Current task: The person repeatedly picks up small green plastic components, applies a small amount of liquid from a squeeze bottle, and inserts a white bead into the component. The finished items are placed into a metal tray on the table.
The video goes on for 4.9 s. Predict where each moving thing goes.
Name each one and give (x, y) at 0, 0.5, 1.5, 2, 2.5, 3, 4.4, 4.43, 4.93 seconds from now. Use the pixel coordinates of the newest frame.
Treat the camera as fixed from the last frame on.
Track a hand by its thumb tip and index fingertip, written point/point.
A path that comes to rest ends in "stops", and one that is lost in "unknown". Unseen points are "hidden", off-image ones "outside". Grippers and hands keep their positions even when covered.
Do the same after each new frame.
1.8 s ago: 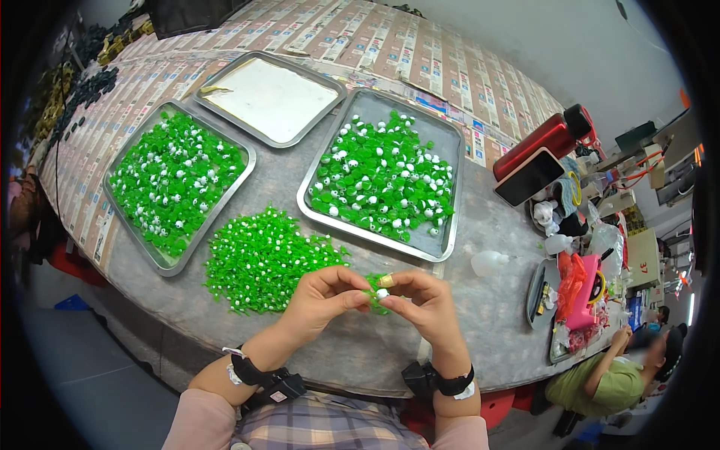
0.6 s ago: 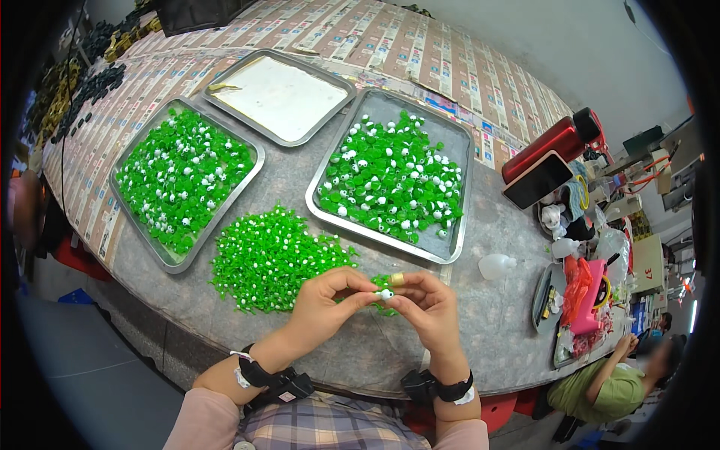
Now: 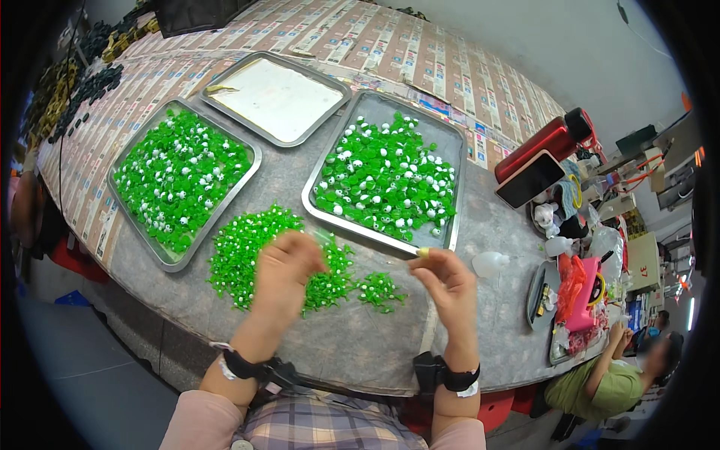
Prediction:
translucent squeeze bottle: (488, 264) (488, 264) (503, 262) (468, 298) (445, 304) (458, 302) hidden hidden (489, 267)
small green plastic component: hidden (399, 294) (378, 286) (370, 284) (374, 286) (372, 284) (367, 278) (368, 278) (375, 286)
left hand: (298, 245)/(303, 242) (352, 285)/(360, 271) (365, 286)/(372, 278) (361, 284)/(366, 281) (365, 284)/(367, 284) (364, 285)/(369, 285) (360, 279)/(361, 274) (361, 279)/(361, 274) (365, 285)/(371, 279)
right hand: (416, 275)/(416, 264) (407, 302)/(412, 292) (489, 263)/(500, 249) (455, 322)/(485, 283) (421, 323)/(462, 290) (446, 318)/(476, 288) (474, 246)/(482, 232) (456, 242)/(462, 226) (391, 294)/(395, 276)

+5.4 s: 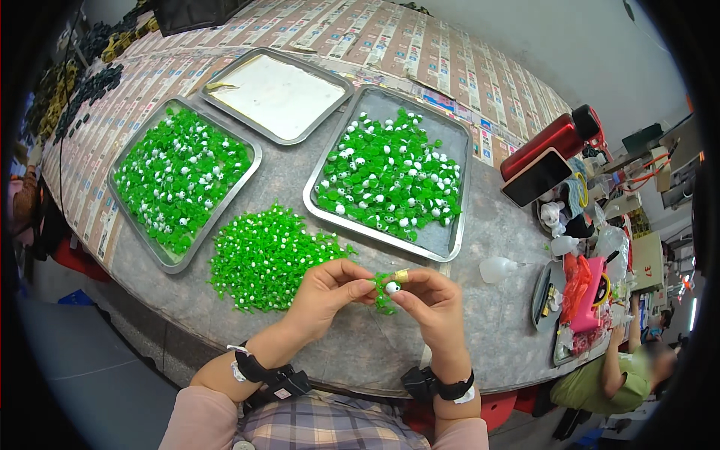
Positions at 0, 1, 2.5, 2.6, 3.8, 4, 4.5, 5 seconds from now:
translucent squeeze bottle: (496, 269) (496, 269) (514, 265) (514, 266) (463, 304) (465, 306) (459, 308) (510, 258)
right hand: (395, 295)/(399, 276) (401, 284)/(397, 271) (499, 267)/(508, 255) (500, 268)/(508, 256) (445, 319)/(479, 285) (457, 322)/(480, 293) (444, 320)/(472, 290) (502, 262)/(513, 248)

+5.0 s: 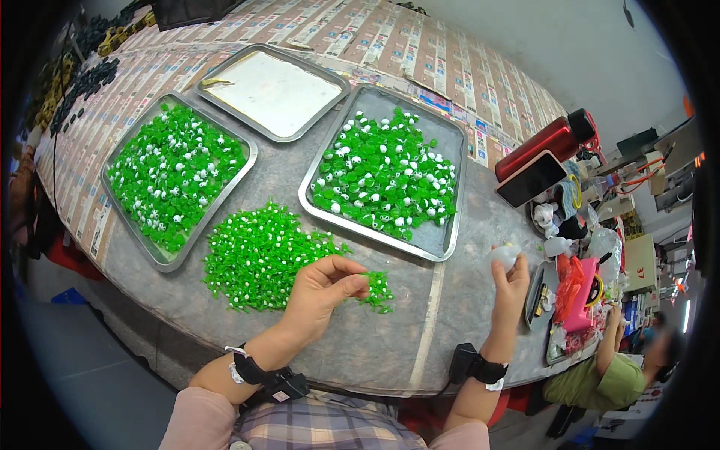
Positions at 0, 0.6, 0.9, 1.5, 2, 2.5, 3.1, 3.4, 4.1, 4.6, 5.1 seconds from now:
translucent squeeze bottle: (503, 258) (491, 266) (491, 266) (491, 266) (491, 266) (491, 266) (491, 266) (491, 266) (491, 266) (513, 277) (458, 313)
small green plastic component: (369, 277) (366, 273) (362, 275) (375, 284) (378, 285) (381, 297) hidden hidden hidden hidden hidden
white eyeball bead: hidden (381, 221) (396, 250) (383, 286) (388, 286) (388, 296) (352, 261) hidden hidden hidden hidden
small green plastic component: hidden hidden hidden hidden hidden hidden hidden (386, 309) (382, 284) (379, 286) (377, 291)
left hand: (360, 279)/(361, 272) (356, 274)/(358, 268) (355, 277)/(356, 272) (365, 286)/(368, 280) (369, 289)/(370, 283) (374, 302)/(373, 295) (331, 268)/(331, 260) (229, 210)/(243, 197) (365, 285)/(377, 276) (368, 289)/(377, 283) (368, 293)/(369, 287)
right hand: (496, 262)/(507, 248) (384, 230)/(387, 218) (397, 259)/(401, 246) (388, 290)/(389, 277) (391, 292)/(394, 278) (394, 296)/(389, 283) (400, 293)/(400, 280) (394, 312)/(397, 302) (522, 275)/(542, 266) (506, 284)/(517, 263) (455, 335)/(477, 293)

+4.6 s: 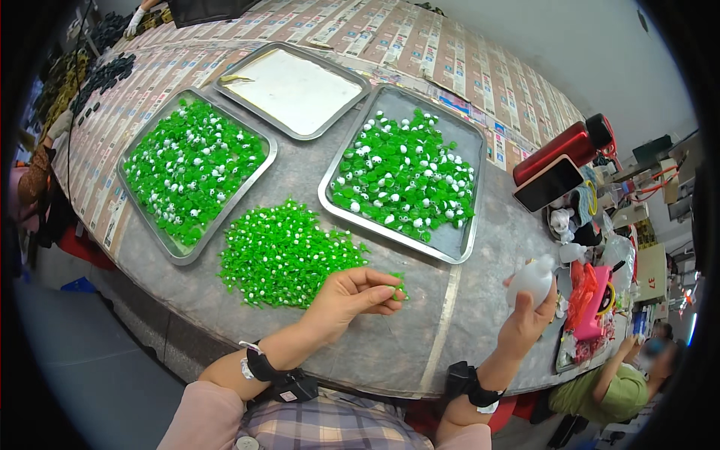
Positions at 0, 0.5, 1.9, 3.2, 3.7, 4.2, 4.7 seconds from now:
translucent squeeze bottle: (530, 282) (477, 315) (477, 314) (510, 272) stops
white eyeball bead: hidden hidden hidden (427, 230) (403, 295) (403, 295) (409, 294)
right hand: (523, 289)/(534, 268) (473, 337)/(496, 297) (480, 330)/(494, 297) (431, 238)/(438, 224) (412, 297)/(412, 280) (409, 301)/(410, 284) (414, 300)/(417, 284)

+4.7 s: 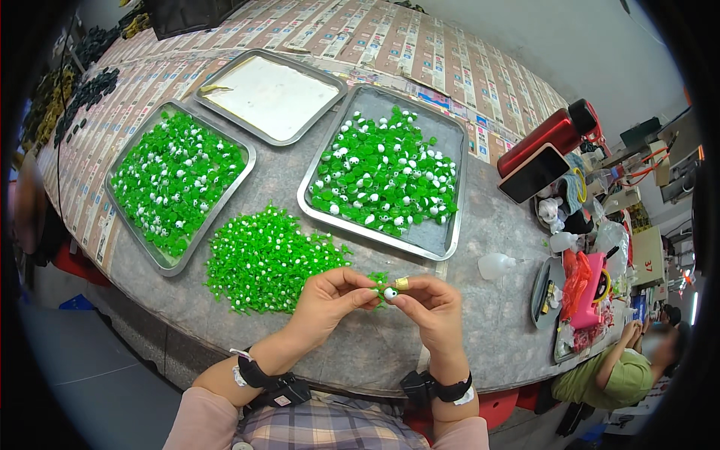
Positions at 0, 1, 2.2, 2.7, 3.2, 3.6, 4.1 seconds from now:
translucent squeeze bottle: (495, 265) (495, 265) (495, 265) (495, 265) (497, 295) (456, 314) (460, 313)
small green plastic component: hidden hidden (392, 295) (380, 286) (379, 294) stops
left hand: (368, 292)/(371, 286) (374, 305)/(371, 299) (383, 301)/(394, 287) (369, 289)/(377, 281) (370, 295)/(375, 289) (370, 296)/(370, 291) (370, 295)/(371, 292)
right hand: (396, 300)/(398, 283) (393, 299)/(385, 286) (398, 303)/(401, 294) (504, 266)/(524, 252) (491, 312)/(508, 279) (441, 335)/(474, 298) (443, 329)/(477, 295)

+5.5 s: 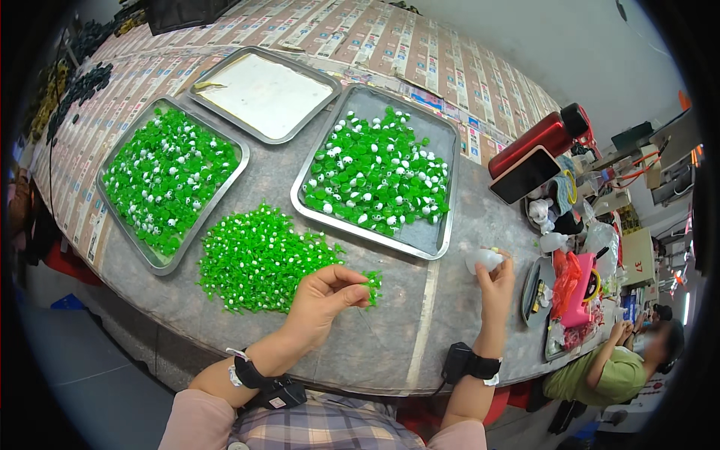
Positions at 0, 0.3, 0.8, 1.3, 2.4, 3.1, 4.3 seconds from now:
white eyeball bead: hidden hidden (398, 248) (381, 295) (381, 296) hidden hidden
left hand: (362, 288)/(362, 281) (358, 288)/(358, 281) (357, 288)/(357, 281) (359, 289)/(363, 283) (368, 301)/(367, 296) (284, 245)/(289, 237) (374, 295)/(377, 285)
right hand: (480, 263)/(494, 248) (440, 243)/(446, 236) (399, 254)/(408, 242) (385, 301)/(388, 283) (386, 300)/(381, 282) (391, 289)/(394, 278) (390, 300)/(395, 295)

